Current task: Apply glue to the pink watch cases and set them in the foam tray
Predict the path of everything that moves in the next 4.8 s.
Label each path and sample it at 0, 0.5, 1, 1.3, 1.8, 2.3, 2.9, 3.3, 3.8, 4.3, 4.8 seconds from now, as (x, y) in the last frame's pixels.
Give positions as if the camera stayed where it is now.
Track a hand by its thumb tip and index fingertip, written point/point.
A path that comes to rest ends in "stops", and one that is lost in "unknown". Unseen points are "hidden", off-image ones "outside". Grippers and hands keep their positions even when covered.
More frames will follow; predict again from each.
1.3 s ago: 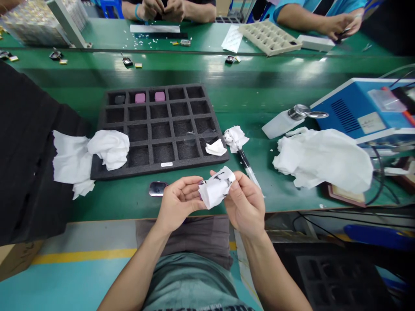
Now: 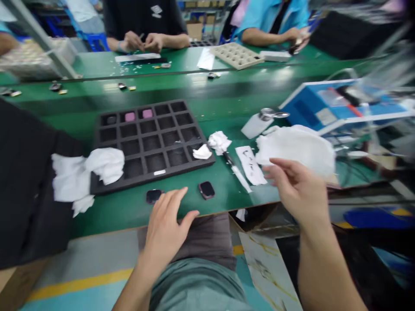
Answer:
crumpled white cloth: (106, 164) (106, 164) (86, 164) (113, 175) (192, 179) (252, 191) (204, 186) (210, 200) (206, 199) (201, 204) (204, 206)
left hand: (188, 206)/(185, 188) (108, 196)/(102, 187) (28, 155)/(50, 164) (23, 152)/(67, 155) (162, 156)/(150, 177) (223, 196)/(213, 198) (202, 198)/(196, 192) (206, 192)/(205, 183) (194, 186)/(201, 192) (190, 182)/(198, 191) (197, 182)/(207, 193)
right hand: (267, 167)/(264, 162) (160, 202)/(160, 197) (165, 172)/(164, 162) (111, 217)/(113, 161) (247, 167)/(236, 164) (326, 194)/(304, 199) (210, 192)/(210, 189) (207, 194)/(206, 190) (203, 193)/(212, 207) (201, 196)/(208, 209) (204, 192)/(212, 203)

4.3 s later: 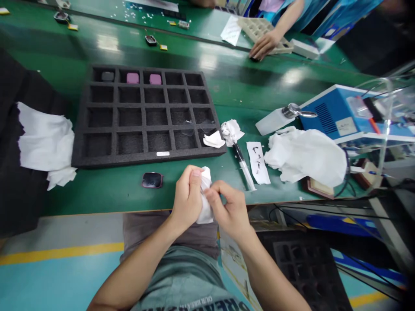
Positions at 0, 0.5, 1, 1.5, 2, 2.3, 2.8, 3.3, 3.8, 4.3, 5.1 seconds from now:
crumpled white cloth: (205, 194) (209, 197) (212, 197) (211, 198) (217, 183) (219, 192) (220, 192) (210, 201) (212, 208) (211, 199) (215, 187)
left hand: (200, 168)/(205, 179) (209, 170)/(215, 183) (206, 173)/(212, 178) (206, 173)/(210, 187) (228, 186)/(218, 180) (213, 177)/(220, 185) (218, 180)/(221, 188) (213, 177)/(222, 176) (215, 177)/(209, 200) (214, 179)/(219, 175) (217, 165)/(214, 171)
right hand: (210, 186)/(215, 201) (214, 182)/(220, 195) (212, 189)/(211, 178) (214, 189)/(214, 193) (217, 197)/(217, 190) (215, 199)/(216, 192) (215, 198)/(216, 193) (219, 191)/(210, 186) (216, 201)/(208, 199) (215, 208)/(206, 189) (228, 172)/(221, 172)

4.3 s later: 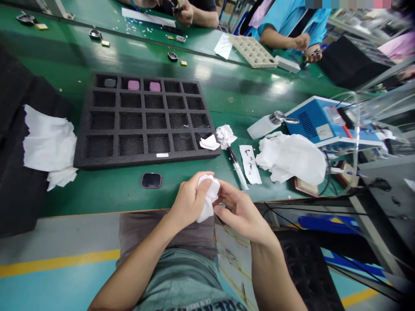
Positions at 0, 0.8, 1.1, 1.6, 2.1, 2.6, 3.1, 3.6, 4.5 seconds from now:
pink watch case with black screen: (152, 181) (152, 181) (152, 181) (152, 181) (152, 181) (150, 184) (185, 197) (182, 169) (181, 174)
crumpled white cloth: (208, 198) (211, 187) (222, 159) (120, 126) (114, 135) stops
left hand: (211, 179)/(215, 176) (213, 166)/(210, 172) (223, 139)/(219, 149) (117, 126)/(97, 114) (122, 167)/(106, 159) (116, 184)/(116, 177) (176, 197)/(194, 187) (185, 181)/(178, 157) (184, 188)/(175, 164)
right hand: (212, 206)/(203, 188) (223, 173)/(217, 173) (253, 167)/(243, 167) (255, 178)/(248, 181) (220, 183)/(221, 186) (154, 189)/(149, 168) (189, 203)/(191, 163) (240, 149)/(234, 145) (200, 145)/(201, 148)

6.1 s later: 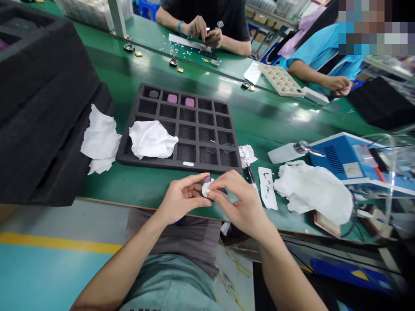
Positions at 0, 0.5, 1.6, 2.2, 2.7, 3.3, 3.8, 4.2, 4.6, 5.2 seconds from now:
pink watch case with black screen: (207, 181) (207, 186) (204, 181) (205, 173) (205, 176) (206, 185) (208, 187) (207, 185) (208, 181) (207, 182)
small folded white wipe: (207, 188) (206, 188) (219, 182) (325, 139) (304, 138) (202, 172) (205, 177) (203, 175) (217, 173) (216, 191)
left hand: (214, 207)/(211, 176) (214, 206)/(212, 177) (212, 197)/(199, 171) (209, 184)/(198, 164) (210, 185)/(199, 166) (211, 196)/(208, 179) (210, 197)/(207, 177) (212, 196)/(206, 176) (214, 194)/(203, 174) (214, 193)/(201, 174)
right hand: (211, 188)/(210, 190) (209, 186)/(208, 191) (220, 182)/(219, 188) (327, 140)/(322, 142) (309, 138)/(310, 139) (205, 176)/(206, 180) (211, 172)/(209, 176) (213, 173)/(208, 176) (222, 171)/(220, 173) (216, 175)/(213, 182)

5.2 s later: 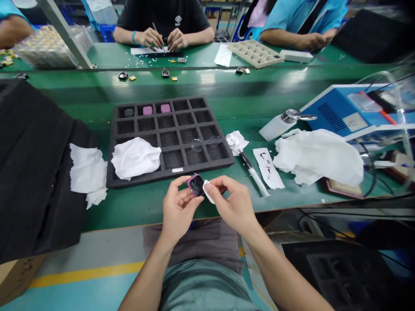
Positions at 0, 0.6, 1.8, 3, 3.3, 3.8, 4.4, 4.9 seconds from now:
pink watch case with black screen: (196, 185) (193, 186) (183, 187) (189, 187) (188, 186) (187, 186) (195, 189) (197, 188)
small folded white wipe: (208, 191) (206, 192) (192, 187) (197, 193) (196, 191) (200, 190) (205, 178) (206, 175)
left hand: (205, 194)/(190, 178) (202, 197)/(188, 178) (179, 190)/(186, 180) (196, 195)/(189, 182) (197, 194)/(189, 180) (186, 188)/(187, 180) (206, 202)/(194, 178) (208, 204)/(195, 176)
right hand: (203, 175)/(203, 182) (203, 179)/(203, 186) (190, 184)/(188, 186) (198, 189)/(193, 193) (199, 188)/(196, 193) (202, 187)/(198, 188) (205, 174)/(204, 176) (207, 169)/(205, 172)

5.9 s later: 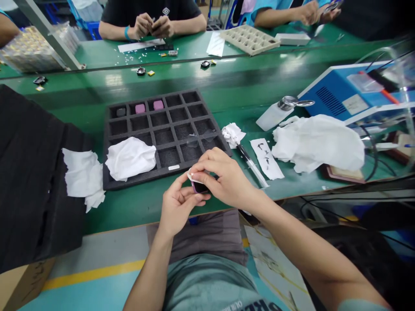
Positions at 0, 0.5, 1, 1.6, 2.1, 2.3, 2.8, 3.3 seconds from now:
pink watch case with black screen: (200, 186) (198, 183) (197, 185) (198, 186) (195, 189) (197, 186) (197, 189) (192, 190)
small folded white wipe: (192, 176) (208, 171) (196, 170) (206, 167) (187, 176) (209, 173) (192, 168) (187, 171)
left hand: (207, 194)/(197, 172) (206, 194)/(193, 176) (208, 197)/(192, 182) (208, 197)/(195, 181) (209, 197)/(194, 185) (208, 196)/(192, 182) (208, 200)/(192, 184) (204, 203)/(189, 182)
right hand: (192, 175)/(189, 179) (209, 166)/(209, 170) (201, 170)/(202, 175) (206, 163)/(207, 166) (190, 174)/(191, 178) (208, 168)/(210, 172) (194, 164)/(197, 169) (189, 170)/(191, 173)

